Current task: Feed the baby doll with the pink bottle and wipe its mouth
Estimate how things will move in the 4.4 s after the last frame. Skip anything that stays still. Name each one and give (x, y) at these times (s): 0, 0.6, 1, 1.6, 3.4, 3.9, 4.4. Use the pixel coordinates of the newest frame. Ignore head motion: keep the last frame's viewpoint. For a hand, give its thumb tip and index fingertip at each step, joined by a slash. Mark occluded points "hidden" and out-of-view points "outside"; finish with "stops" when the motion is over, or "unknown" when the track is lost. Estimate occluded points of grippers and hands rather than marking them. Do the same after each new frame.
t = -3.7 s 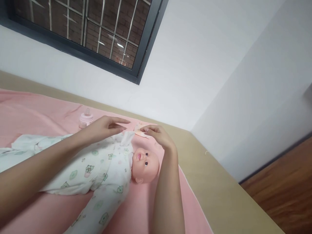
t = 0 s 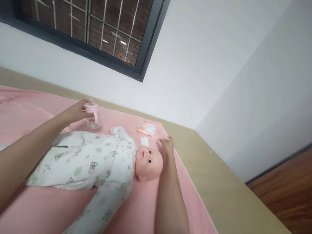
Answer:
pink baby bottle: hidden (123, 121) (122, 123) (124, 124) (166, 136) (164, 139) (164, 139)
clear bottle cap: hidden (147, 110) (135, 115) (134, 113) (171, 129) (169, 133) (169, 132)

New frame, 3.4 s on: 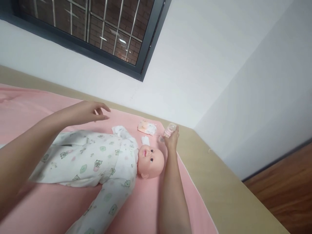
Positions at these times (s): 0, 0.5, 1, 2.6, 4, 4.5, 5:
pink baby bottle: (166, 135) (165, 138) (164, 138) (164, 138) (165, 137) (167, 126) (130, 121)
clear bottle cap: (171, 129) (170, 132) (169, 132) (169, 132) (169, 131) (175, 121) (139, 110)
left hand: (112, 116)/(109, 114) (98, 123)/(98, 119) (92, 116)/(93, 118) (93, 124)/(96, 124) (93, 125)/(97, 126) (108, 120)/(108, 120) (131, 130)/(132, 111)
right hand: (164, 136)/(178, 126) (162, 137)/(178, 132) (182, 143)/(180, 143) (181, 145)/(178, 145) (164, 135)/(174, 128) (168, 123)/(180, 117) (130, 120)/(147, 101)

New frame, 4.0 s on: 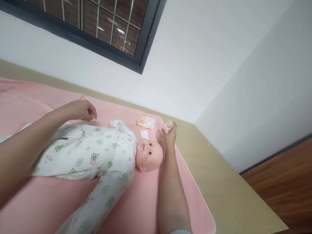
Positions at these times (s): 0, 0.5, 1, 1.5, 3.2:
pink baby bottle: (164, 131) (167, 120) (128, 114) (121, 116) (86, 113)
clear bottle cap: (169, 125) (175, 115) (137, 102) (136, 102) (161, 136)
left hand: (90, 119)/(94, 120) (105, 114)/(105, 113) (128, 123)/(129, 103) (125, 121)/(130, 110) (91, 110)/(84, 104)
right hand: (163, 129)/(174, 122) (167, 116)/(180, 111) (126, 111)/(145, 91) (126, 109)/(144, 91) (159, 134)/(165, 132)

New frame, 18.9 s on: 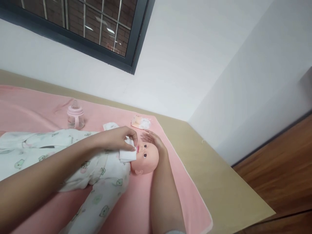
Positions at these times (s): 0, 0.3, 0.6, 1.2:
left hand: (134, 149)/(134, 148) (137, 150)/(135, 149) (134, 149)/(134, 149) (133, 144)/(137, 139)

